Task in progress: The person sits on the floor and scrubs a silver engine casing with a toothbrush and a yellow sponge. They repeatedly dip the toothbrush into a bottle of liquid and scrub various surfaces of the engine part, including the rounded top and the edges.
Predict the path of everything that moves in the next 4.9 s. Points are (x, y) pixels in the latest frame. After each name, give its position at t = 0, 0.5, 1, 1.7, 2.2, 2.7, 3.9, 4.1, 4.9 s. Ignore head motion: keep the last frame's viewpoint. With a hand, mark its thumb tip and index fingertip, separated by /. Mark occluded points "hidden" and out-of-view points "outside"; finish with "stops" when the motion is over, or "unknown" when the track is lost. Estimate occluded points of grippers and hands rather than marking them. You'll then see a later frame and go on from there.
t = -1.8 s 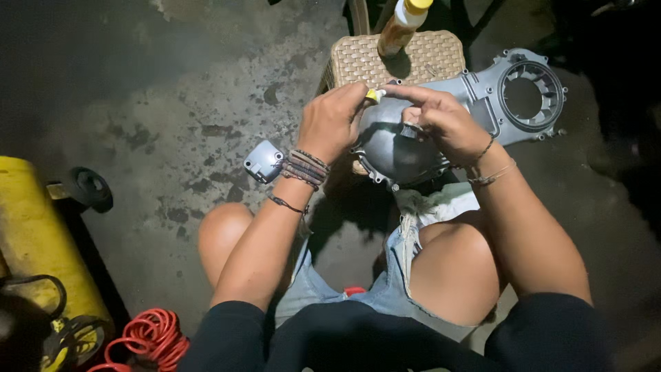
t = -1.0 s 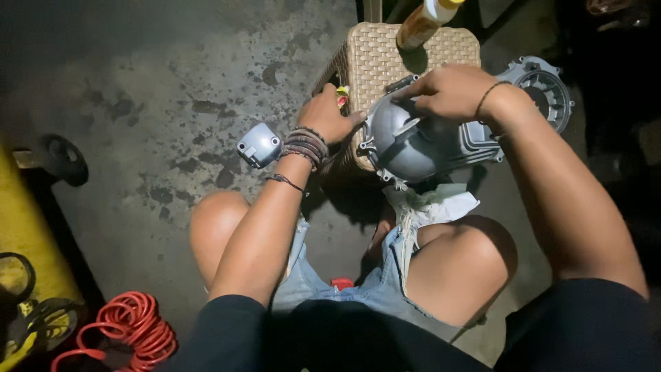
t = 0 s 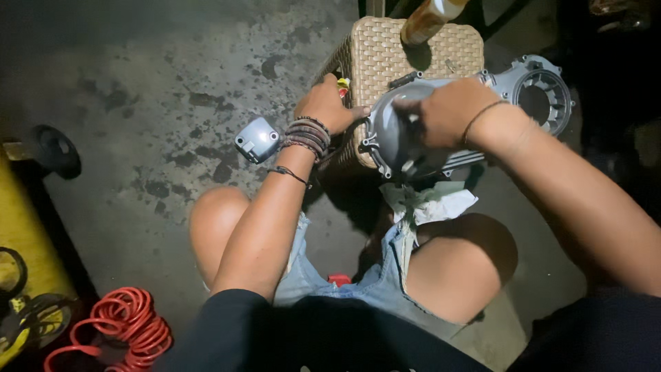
white toothbrush: (412, 161) (414, 177) (395, 152) (416, 87) (390, 95) (388, 91) (399, 101) (432, 79) (388, 115)
right hand: (422, 135)/(437, 129) (426, 147)/(420, 127) (407, 122)/(423, 132) (428, 71)/(444, 67) (404, 75)/(412, 72) (393, 90)/(402, 63) (408, 108)/(417, 92) (444, 71)/(463, 55) (407, 100)/(408, 96)

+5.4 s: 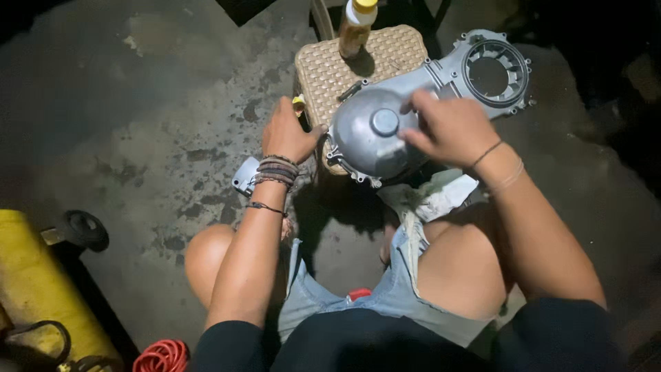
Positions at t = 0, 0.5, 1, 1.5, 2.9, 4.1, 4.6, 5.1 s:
small yellow and black paste tube: (299, 106) (302, 108) (301, 109) (323, 101) (370, 124) (308, 113) stops
white toothbrush: (397, 148) (396, 198) (407, 201) (420, 155) (421, 153) (389, 191) (374, 202) (369, 202)
left hand: (322, 126)/(295, 110) (323, 126)/(297, 112) (326, 127)/(296, 113) (329, 106)/(335, 105) (368, 138)/(383, 123) (333, 128)/(301, 105) (324, 126)/(303, 119) (324, 124)/(302, 111)
right hand: (404, 136)/(410, 111) (400, 184)/(400, 121) (414, 185)/(416, 160) (426, 140)/(410, 113) (427, 137)/(399, 108) (397, 181)/(402, 139) (388, 190)/(393, 145) (387, 194)/(385, 148)

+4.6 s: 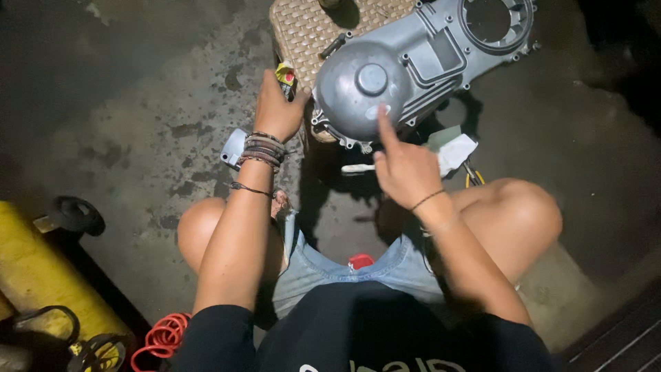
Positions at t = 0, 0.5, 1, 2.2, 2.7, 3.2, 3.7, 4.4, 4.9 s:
white toothbrush: (364, 168) (358, 169) (345, 173) (358, 194) (388, 169) (420, 144) (387, 126) (384, 116) (358, 128)
left hand: (307, 89)/(284, 83) (307, 86)/(281, 73) (311, 91)/(276, 69) (309, 92)/(280, 79) (310, 92)/(280, 77) (310, 93)/(281, 74) stops
right hand: (378, 154)/(382, 105) (376, 159)/(372, 109) (359, 159)/(347, 115) (373, 183)/(361, 131) (419, 145)/(376, 122) (430, 136)/(424, 88) (393, 124)/(406, 107) (393, 115)/(412, 109) (368, 127)/(381, 115)

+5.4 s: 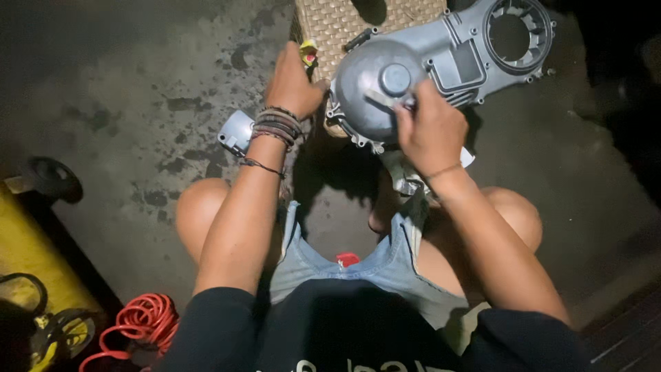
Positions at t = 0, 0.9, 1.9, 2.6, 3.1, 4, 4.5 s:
white toothbrush: (388, 101) (411, 111) (376, 109) (403, 109) (398, 162) (443, 103) (427, 110)
right hand: (398, 104)/(415, 99) (423, 117)/(441, 103) (389, 110)/(403, 92) (415, 111)/(429, 95) (409, 162)/(419, 84) (457, 116)/(456, 94) (433, 119)/(432, 120)

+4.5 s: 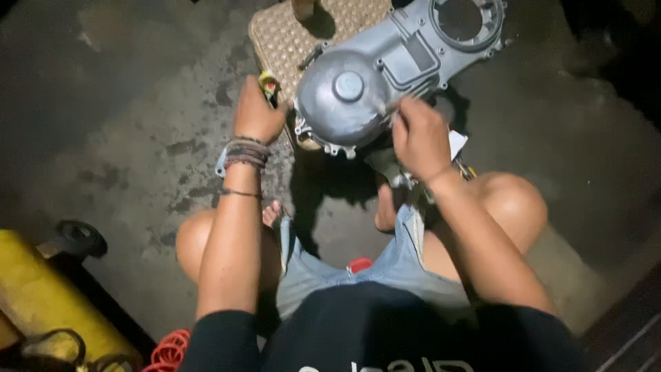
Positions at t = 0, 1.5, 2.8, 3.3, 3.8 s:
white toothbrush: (386, 107) (358, 132) hidden (300, 108) (306, 77)
left hand: (289, 104)/(267, 89) (292, 100)/(267, 90) (295, 104)/(257, 85) (295, 104)/(252, 81) (293, 100)/(264, 92)
right hand: (394, 114)/(393, 116) (379, 152)/(362, 137) (309, 61)/(316, 65) (312, 96)/(313, 88) (315, 44)/(323, 48)

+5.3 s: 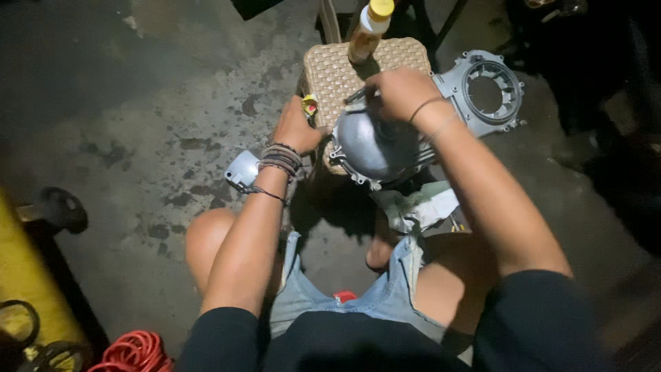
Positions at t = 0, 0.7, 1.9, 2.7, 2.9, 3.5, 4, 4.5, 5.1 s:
small yellow and black paste tube: (310, 107) (310, 107) (327, 93) (369, 111) (367, 111) (315, 105) stops
white toothbrush: (362, 104) (371, 100) (414, 115) (385, 151) (379, 150) (409, 162) (411, 160) (424, 126) (412, 116)
left hand: (331, 127)/(305, 107) (331, 128)/(305, 108) (331, 100)/(331, 97) (366, 115)/(363, 122) (363, 117)/(361, 121) (332, 124)/(310, 109) (334, 126)/(309, 112) stops
right hand: (381, 107)/(369, 100) (376, 95)/(373, 92) (432, 121)/(422, 98) (397, 150)/(384, 102) (395, 146)/(383, 101) (428, 149)/(411, 108) (426, 155)/(417, 138) (444, 136)/(438, 112) (426, 128)/(424, 122)

